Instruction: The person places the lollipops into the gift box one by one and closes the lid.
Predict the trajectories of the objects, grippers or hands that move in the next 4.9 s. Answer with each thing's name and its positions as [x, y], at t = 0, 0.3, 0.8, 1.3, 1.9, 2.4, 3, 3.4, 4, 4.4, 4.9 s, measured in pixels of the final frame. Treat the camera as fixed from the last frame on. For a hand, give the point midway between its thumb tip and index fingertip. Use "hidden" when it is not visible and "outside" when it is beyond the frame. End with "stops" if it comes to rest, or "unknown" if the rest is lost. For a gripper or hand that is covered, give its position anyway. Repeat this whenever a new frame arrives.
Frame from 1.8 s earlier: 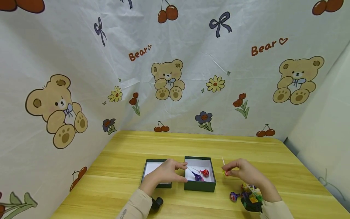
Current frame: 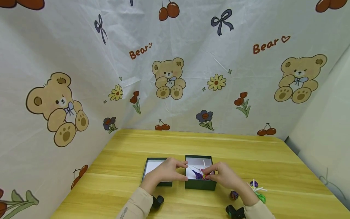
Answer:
pink-purple lollipop: [234, 195] [234, 195] [234, 195] [234, 195] [234, 195] [234, 194] [233, 195] [231, 192] [224, 175] [217, 161] [203, 168]
right hand: [207, 176] [207, 176] [207, 176] [221, 170] [231, 187] [235, 195] [234, 194] [232, 195] [225, 177] [218, 162] [206, 169]

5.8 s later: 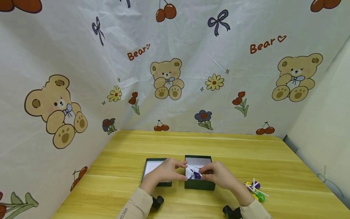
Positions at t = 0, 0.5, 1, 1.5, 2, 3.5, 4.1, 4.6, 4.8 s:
yellow lollipop: [255, 197] [255, 197] [255, 197] [255, 197] [255, 197] [245, 190] [234, 179] [223, 171] [218, 167]
right hand: [202, 176] [214, 168] [245, 168] [254, 177] [256, 180] [253, 176] [245, 167] [235, 160] [232, 159]

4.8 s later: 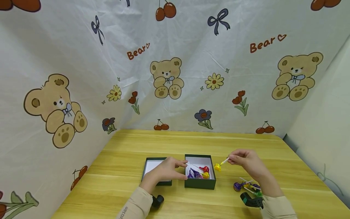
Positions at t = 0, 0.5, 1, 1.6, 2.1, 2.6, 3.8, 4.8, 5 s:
yellow lollipop: [218, 167] [203, 172] [196, 174] [197, 176] [198, 176] [199, 177] hidden hidden hidden
right hand: [232, 158] [217, 162] [209, 168] [203, 174] [204, 173] [220, 163] [256, 178] [254, 177] [254, 176]

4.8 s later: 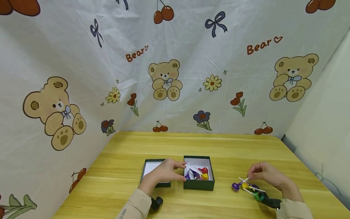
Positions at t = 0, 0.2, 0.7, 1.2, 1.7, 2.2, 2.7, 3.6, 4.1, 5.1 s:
purple lollipop: [236, 187] [236, 186] [232, 180] [227, 166] [219, 160] [203, 161] [193, 168] [188, 174] [189, 176] [190, 177]
right hand: [252, 177] [252, 176] [249, 170] [246, 157] [238, 153] [222, 154] [210, 161] [204, 172] [207, 173] [241, 168]

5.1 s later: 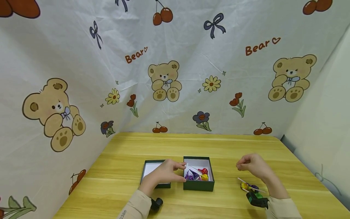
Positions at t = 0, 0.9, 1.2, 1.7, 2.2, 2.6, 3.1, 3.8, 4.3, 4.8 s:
purple lollipop: [254, 189] [254, 189] [252, 191] [241, 186] [227, 173] [217, 168] [207, 169] [200, 177] stops
right hand: [241, 168] [239, 179] [240, 177] [237, 169] [234, 157] [227, 154] [219, 156] [210, 165] [209, 169] [222, 166]

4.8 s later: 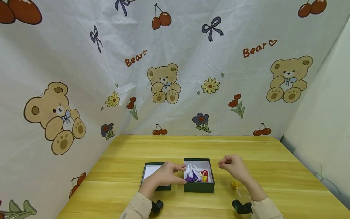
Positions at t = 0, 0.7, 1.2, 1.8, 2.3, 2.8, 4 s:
yellow lollipop: [235, 185] [235, 185] [234, 185] [233, 185] [231, 183] [227, 173] [206, 165]
right hand: [222, 167] [237, 181] [234, 185] [232, 185] [232, 182] [228, 171] [209, 164]

